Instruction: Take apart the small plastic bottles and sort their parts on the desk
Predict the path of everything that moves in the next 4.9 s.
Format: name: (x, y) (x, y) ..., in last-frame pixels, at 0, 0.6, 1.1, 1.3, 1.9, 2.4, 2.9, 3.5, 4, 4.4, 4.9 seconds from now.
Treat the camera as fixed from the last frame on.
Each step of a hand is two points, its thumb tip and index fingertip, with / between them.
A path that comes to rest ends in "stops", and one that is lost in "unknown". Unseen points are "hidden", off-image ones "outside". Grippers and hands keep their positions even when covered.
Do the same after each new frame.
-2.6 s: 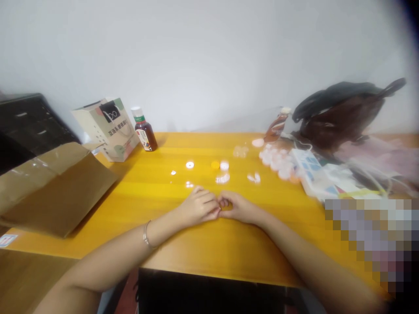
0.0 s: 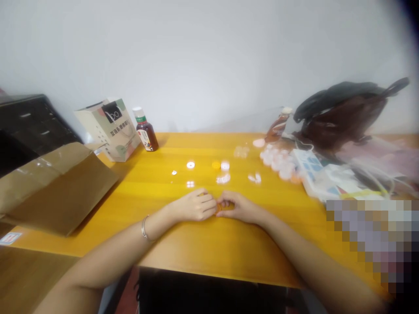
orange round cap: hidden hidden (216, 208) (215, 208) (215, 207) (215, 208) (215, 207) (217, 208) (180, 158) (182, 164) (183, 164)
left hand: (213, 209)/(213, 209) (213, 209)/(214, 208) (212, 205)/(211, 204) (192, 185)/(191, 185) (167, 181)/(168, 182) (168, 182)/(168, 184) (211, 214)/(212, 201) (216, 215)/(215, 204) (182, 162)/(178, 159) (184, 167)/(181, 164) (182, 165)/(180, 163)

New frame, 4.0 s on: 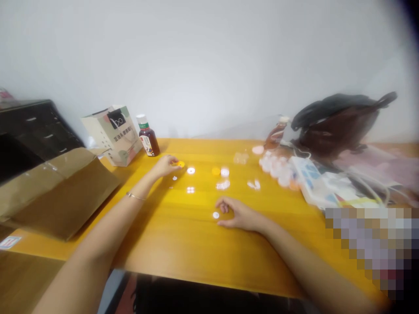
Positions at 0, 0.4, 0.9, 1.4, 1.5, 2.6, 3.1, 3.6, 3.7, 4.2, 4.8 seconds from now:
small white disc: (216, 215) (216, 215) (216, 215) (216, 215) (216, 215) (217, 217) (216, 215) (196, 194) (193, 191) (180, 178) (180, 178)
small plastic bottle with white top: hidden hidden hidden hidden hidden hidden hidden (261, 196) (252, 199) (227, 211) (221, 210)
left hand: (182, 167)/(179, 164) (184, 172)/(182, 169) (182, 170)/(181, 169) (179, 178)/(179, 178) (188, 182)/(189, 182) (218, 218)/(220, 218) (216, 215)/(218, 216) (184, 176)/(184, 176) (184, 177)/(183, 177) (180, 179)/(182, 179) (214, 228)/(214, 208)

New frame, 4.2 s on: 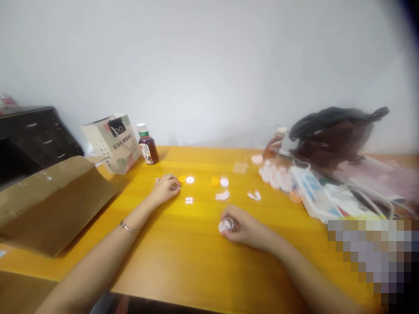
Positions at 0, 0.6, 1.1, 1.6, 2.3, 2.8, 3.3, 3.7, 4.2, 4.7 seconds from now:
small plastic bottle with white top: (227, 225) (220, 223) (216, 223) (216, 220) (213, 223) stops
left hand: (178, 189)/(180, 189) (213, 244)/(213, 221) (216, 233)/(209, 225) (215, 232)/(211, 223) (212, 235)/(211, 224) (209, 232)/(211, 222) (212, 232)/(211, 224) (213, 233)/(210, 223) (214, 235)/(211, 224) (209, 232)/(215, 210)
right hand: (228, 231)/(226, 225) (215, 230)/(220, 219) (209, 227)/(224, 225) (211, 222)/(222, 228) (212, 228)/(217, 224) (210, 225)/(212, 213) (211, 227)/(210, 210) (212, 228)/(211, 210) (212, 231)/(212, 210) (211, 232)/(213, 223)

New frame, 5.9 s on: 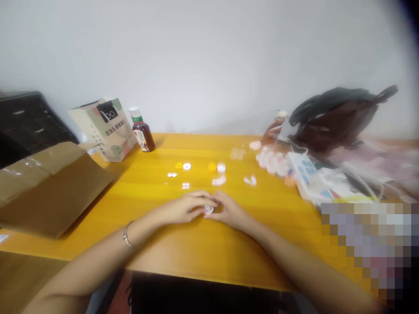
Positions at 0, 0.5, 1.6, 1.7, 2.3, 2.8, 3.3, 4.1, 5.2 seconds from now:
clear plastic cap: (208, 205) (204, 156) hidden hidden (205, 153) stops
bunch of clear plastic caps: (238, 154) (238, 154) (233, 152) (227, 153) (213, 152) stops
white plastic nozzle insert: hidden (207, 205) (208, 206) (207, 205) (208, 205) (207, 203) (202, 190) (210, 192) (213, 196)
left hand: (211, 217)/(221, 208) (205, 158)/(206, 148) (232, 158)/(238, 151) (228, 158)/(233, 151) (209, 143)/(212, 130) (209, 209)/(213, 202) (201, 194)/(205, 188) (211, 198)/(210, 193) (209, 199)/(213, 198)
right hand: (205, 215)/(208, 206) (205, 216)/(207, 206) (206, 216)/(208, 207) (207, 216)/(208, 206) (206, 215)/(207, 207) (206, 214)/(207, 208) (206, 215)/(203, 205) (212, 196)/(207, 192) (215, 195)/(213, 194)

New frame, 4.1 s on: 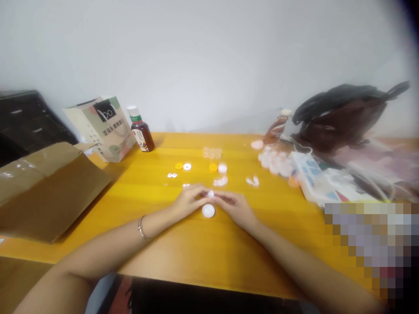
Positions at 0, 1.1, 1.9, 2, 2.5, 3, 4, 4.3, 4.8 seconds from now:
tiny white plastic piece: hidden (217, 196) (227, 187) stops
right hand: (214, 198)/(208, 194) (217, 197)/(215, 196) (229, 184)/(233, 186) (231, 181)/(236, 184) (250, 179)/(251, 181) (246, 173)/(246, 178) (215, 195)/(215, 193) (212, 199)/(212, 195) (213, 197)/(215, 204)

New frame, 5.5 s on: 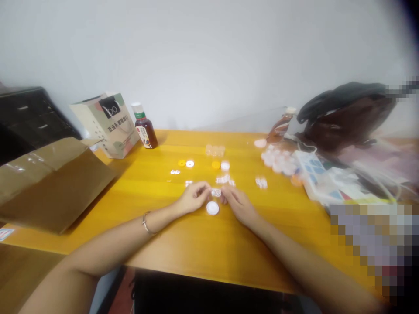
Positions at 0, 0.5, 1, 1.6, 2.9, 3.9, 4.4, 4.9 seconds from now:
white plastic nozzle insert: (215, 192) (215, 195) (212, 189) (213, 192) (254, 170) (272, 182) (268, 184) (268, 184)
left hand: (212, 189)/(210, 196) (212, 192)/(211, 198) (209, 187)/(209, 192) (211, 189)/(211, 194) (212, 193)/(213, 196) (210, 190)/(214, 199) (214, 219)/(215, 205) (213, 221)/(215, 207)
right hand: (223, 188)/(223, 202) (218, 192)/(222, 204) (232, 181)/(242, 191) (227, 183)/(237, 191) (255, 170)/(259, 173) (274, 182)/(280, 188) (270, 182)/(280, 189) (274, 162)/(276, 174)

